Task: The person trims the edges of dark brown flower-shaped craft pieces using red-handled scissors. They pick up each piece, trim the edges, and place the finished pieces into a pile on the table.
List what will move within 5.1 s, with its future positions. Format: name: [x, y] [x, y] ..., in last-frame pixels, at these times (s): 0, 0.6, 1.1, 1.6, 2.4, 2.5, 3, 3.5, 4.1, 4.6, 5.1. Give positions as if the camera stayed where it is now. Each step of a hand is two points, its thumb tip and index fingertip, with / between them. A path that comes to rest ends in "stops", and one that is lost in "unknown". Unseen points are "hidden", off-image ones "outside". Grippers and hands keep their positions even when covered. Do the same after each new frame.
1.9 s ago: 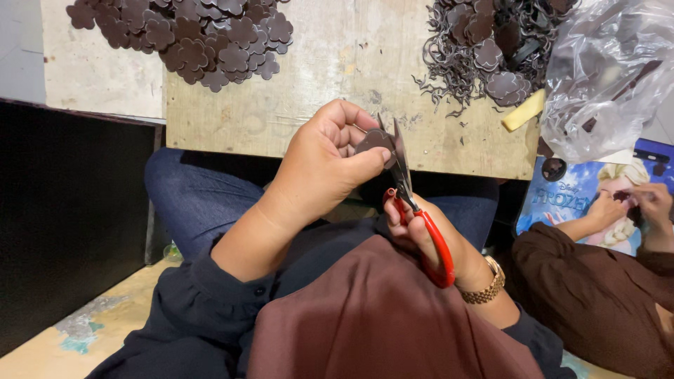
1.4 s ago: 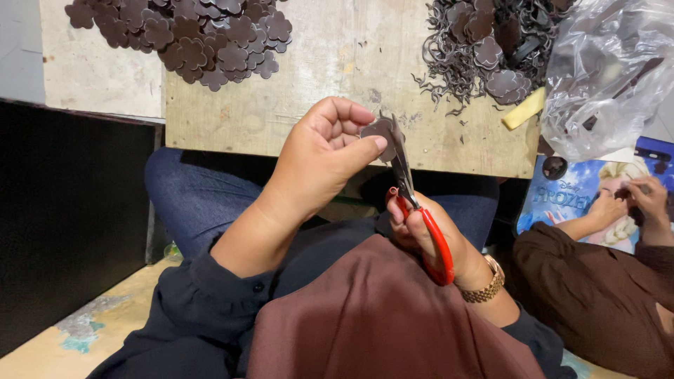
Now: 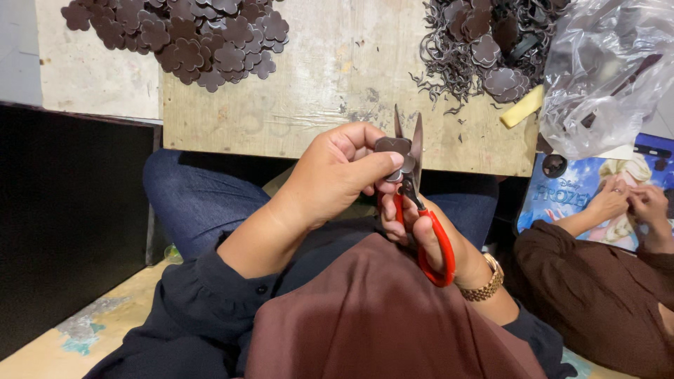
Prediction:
red-handled scissors: [413, 196] [416, 193] [414, 194] [410, 196] [421, 190] [426, 190] [427, 198] [426, 201] [425, 201] [422, 200] [420, 199]
dark brown flower-shaped piece: [393, 157] [398, 158] [389, 151] [379, 145] [398, 138] [403, 141] [400, 149] [398, 150] [402, 145] [401, 149] [401, 154]
left hand: [393, 157]/[393, 157] [395, 155]/[394, 160] [384, 149]/[388, 147] [385, 141]/[386, 141] [406, 142]/[405, 132] [410, 149]/[404, 130] [411, 155]/[398, 129] [407, 158]/[392, 132] [402, 150]/[384, 129] [402, 153]/[388, 132] [403, 160]/[390, 150]
right hand: [424, 221]/[382, 214] [423, 211]/[399, 216] [419, 213]/[401, 218] [412, 211]/[400, 222] [433, 214]/[388, 202] [440, 218]/[390, 205] [446, 233]/[405, 217] [439, 219]/[411, 226] [433, 217]/[410, 225] [439, 228]/[406, 225] [438, 237]/[400, 221]

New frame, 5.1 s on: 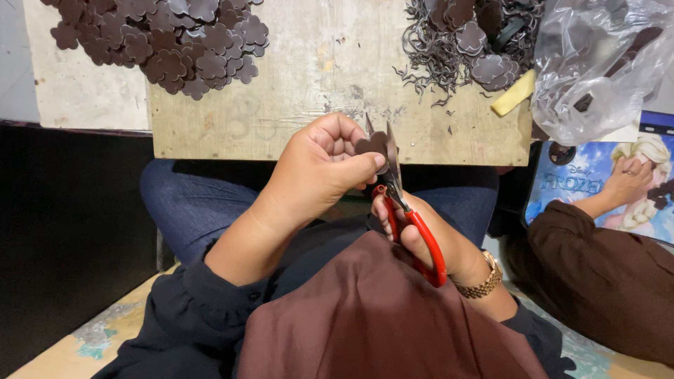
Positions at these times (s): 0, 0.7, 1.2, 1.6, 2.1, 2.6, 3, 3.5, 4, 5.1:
dark brown flower-shaped piece: [375, 152] [376, 154] [384, 158] [387, 158] [385, 152] [374, 151] [367, 148] [356, 141] [352, 133] [356, 124]
left hand: [377, 158]/[364, 148] [380, 160]/[370, 150] [381, 157]/[377, 153] [385, 156]/[381, 156] [383, 151]/[378, 152] [372, 146]/[373, 147] [368, 143]/[370, 147] [365, 138]/[360, 139] [361, 133]/[359, 129] [359, 133]/[362, 120]
right hand: [411, 236]/[382, 220] [415, 234]/[371, 202] [416, 226]/[374, 206] [423, 225]/[374, 206] [411, 205]/[389, 219] [404, 207]/[389, 221] [400, 207]/[388, 221] [395, 209]/[391, 224] [387, 205]/[389, 221] [398, 213]/[374, 209]

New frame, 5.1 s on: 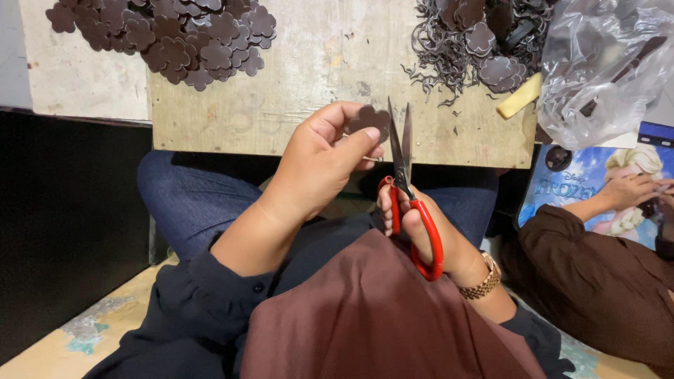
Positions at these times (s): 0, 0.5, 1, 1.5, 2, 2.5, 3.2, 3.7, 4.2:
dark brown flower-shaped piece: [370, 124] [372, 140] [373, 145] [379, 138] [381, 136] [380, 137] [384, 144] [385, 158] [384, 149]
left hand: [373, 134]/[376, 121] [377, 153]/[370, 116] [377, 158]/[368, 110] [381, 150]/[366, 107] [382, 146]/[365, 111] [380, 147]/[365, 117] [383, 147]/[375, 138] [390, 165]/[385, 157] [382, 154]/[373, 139]
right hand: [412, 216]/[383, 210] [415, 227]/[377, 213] [412, 232]/[380, 217] [414, 229]/[377, 214] [414, 223]/[384, 216] [410, 216]/[388, 219] [413, 224]/[381, 215] [418, 234]/[374, 206] [420, 238]/[375, 216]

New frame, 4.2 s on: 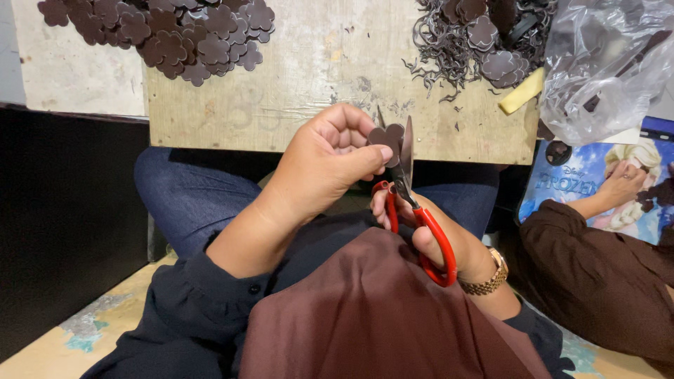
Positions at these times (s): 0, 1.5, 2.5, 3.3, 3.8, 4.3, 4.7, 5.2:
dark brown flower-shaped piece: [386, 144] [389, 143] [391, 153] [398, 150] [400, 147] [390, 146] [389, 148] [382, 143]
left hand: [384, 149]/[375, 134] [390, 149]/[373, 129] [389, 157]/[385, 149] [390, 153]/[384, 151] [397, 150]/[386, 150] [386, 146]/[383, 140] [394, 143]/[382, 146] [384, 136]/[382, 133]
right hand: [423, 236]/[376, 213] [419, 229]/[389, 214] [421, 227]/[373, 192] [425, 220]/[378, 210] [415, 205]/[390, 210] [413, 206]/[394, 216] [411, 206]/[391, 214] [410, 205]/[394, 218]

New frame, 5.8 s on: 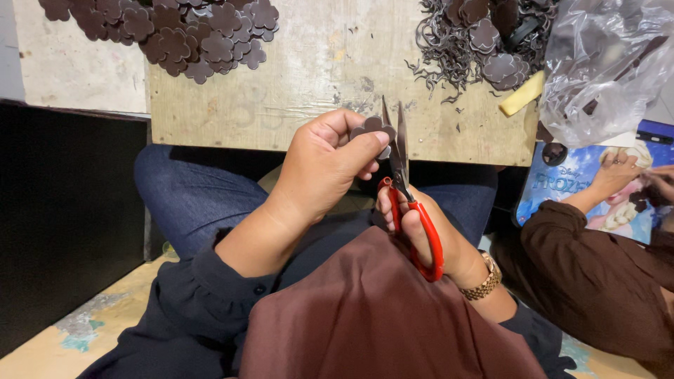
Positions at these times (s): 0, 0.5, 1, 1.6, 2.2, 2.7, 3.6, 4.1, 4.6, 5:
red-handled scissors: [403, 189] [404, 187] [406, 182] [396, 192] [402, 186] [412, 173] [467, 151] [474, 83] stops
dark brown flower-shaped piece: [374, 137] [379, 135] [373, 132] [366, 149] [367, 149] [341, 128] hidden hidden hidden hidden
left hand: [381, 136]/[375, 141] [385, 134]/[383, 137] [381, 134]/[382, 129] [372, 139]/[375, 146] [375, 139]/[381, 144] [344, 122]/[345, 114] [407, 131]/[378, 60] outside [472, 7]/outside [452, 50]/outside
right hand: [414, 215]/[380, 209] [409, 202]/[388, 213] [409, 198]/[392, 211] [403, 218]/[381, 214] [392, 202]/[389, 212] [403, 195]/[388, 198] [441, 156]/[462, 156] [452, 98]/[479, 93] [449, 96]/[478, 88] [450, 94]/[479, 87]

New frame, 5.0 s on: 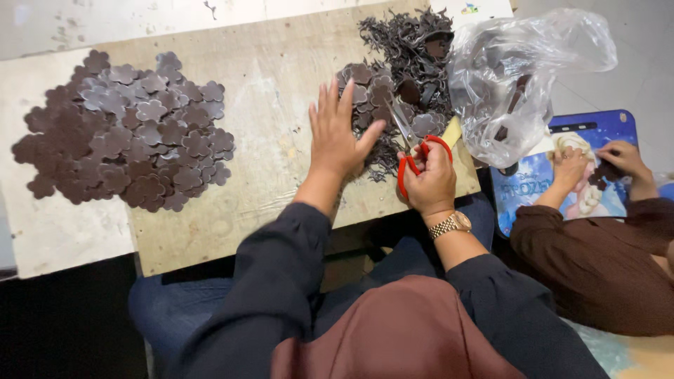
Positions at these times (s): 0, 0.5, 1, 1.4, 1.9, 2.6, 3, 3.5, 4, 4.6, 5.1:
red-handled scissors: [412, 141] [411, 140] [412, 139] [412, 139] [411, 142] [411, 139] [446, 159] [477, 158] [478, 166] [476, 185] [434, 189]
left hand: [387, 125]/[352, 77] [383, 166]/[339, 115] [370, 137]/[341, 99] [372, 92]/[351, 72] [371, 96]/[357, 73] [356, 149]/[348, 129] [316, 249]/[322, 205] [297, 218]/[321, 190] [300, 219]/[319, 190] [296, 239]/[313, 201] [381, 162]/[382, 153]
right hand: [398, 155]/[419, 143] [403, 158]/[418, 146] [404, 159]/[420, 145] [403, 157]/[418, 143] [403, 159]/[417, 144] [403, 158]/[418, 145] [438, 174]/[456, 163] [460, 153]/[490, 150] [452, 165]/[479, 168] [460, 196]/[484, 196] [418, 204]/[436, 206]

